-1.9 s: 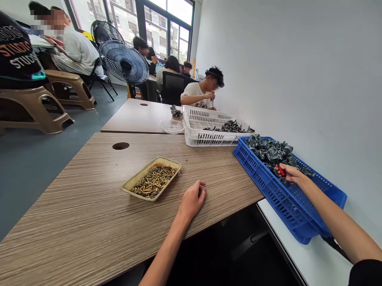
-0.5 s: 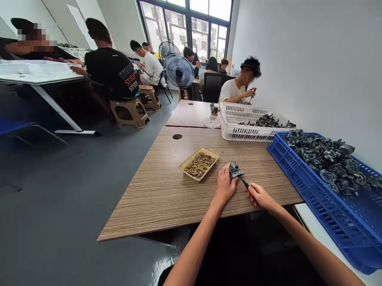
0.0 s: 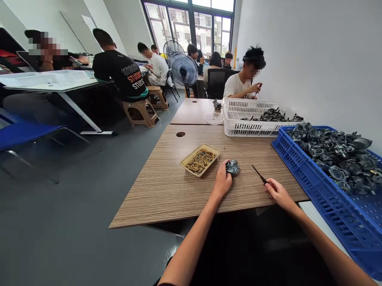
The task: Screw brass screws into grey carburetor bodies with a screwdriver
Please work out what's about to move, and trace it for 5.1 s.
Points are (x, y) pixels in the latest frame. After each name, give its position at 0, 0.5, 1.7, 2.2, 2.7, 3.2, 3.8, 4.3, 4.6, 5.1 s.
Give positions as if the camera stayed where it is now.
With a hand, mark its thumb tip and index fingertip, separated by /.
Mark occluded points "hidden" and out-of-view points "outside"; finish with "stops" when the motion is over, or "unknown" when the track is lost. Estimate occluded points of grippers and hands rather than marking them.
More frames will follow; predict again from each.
red-handled screwdriver: (264, 180) (271, 172) stops
left hand: (228, 174)/(231, 159) (212, 163)/(220, 160) (200, 162)/(203, 163) (192, 155)/(196, 155) (194, 155)/(197, 155) (196, 155)/(198, 157) (198, 154)/(196, 157) (197, 159)/(199, 159) stops
right hand: (262, 184)/(264, 186) (273, 179)/(270, 174) stops

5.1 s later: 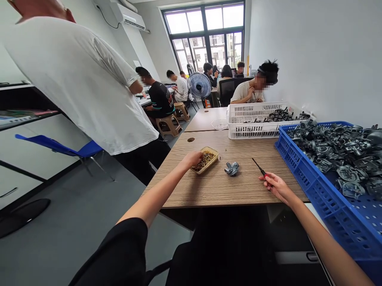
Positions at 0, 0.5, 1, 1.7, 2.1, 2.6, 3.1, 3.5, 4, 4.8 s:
red-handled screwdriver: (263, 172) (263, 173) (263, 172) (263, 172) (263, 173) (259, 173) (253, 174) (249, 169) stops
left hand: (198, 159)/(202, 159) (201, 156)/(202, 156) (232, 169)/(233, 170) (233, 169)/(234, 172) (236, 170)/(236, 170) (237, 172)/(237, 172) (236, 172)/(237, 168) (235, 173)/(233, 166) stops
right hand: (266, 177)/(264, 173) (265, 177)/(264, 174) (266, 177)/(263, 174) (265, 177)/(263, 174) (263, 177)/(262, 173) (262, 176)/(260, 174) (256, 176)/(256, 175) (253, 170)/(256, 171) (251, 173)/(255, 173) (251, 175)/(253, 173)

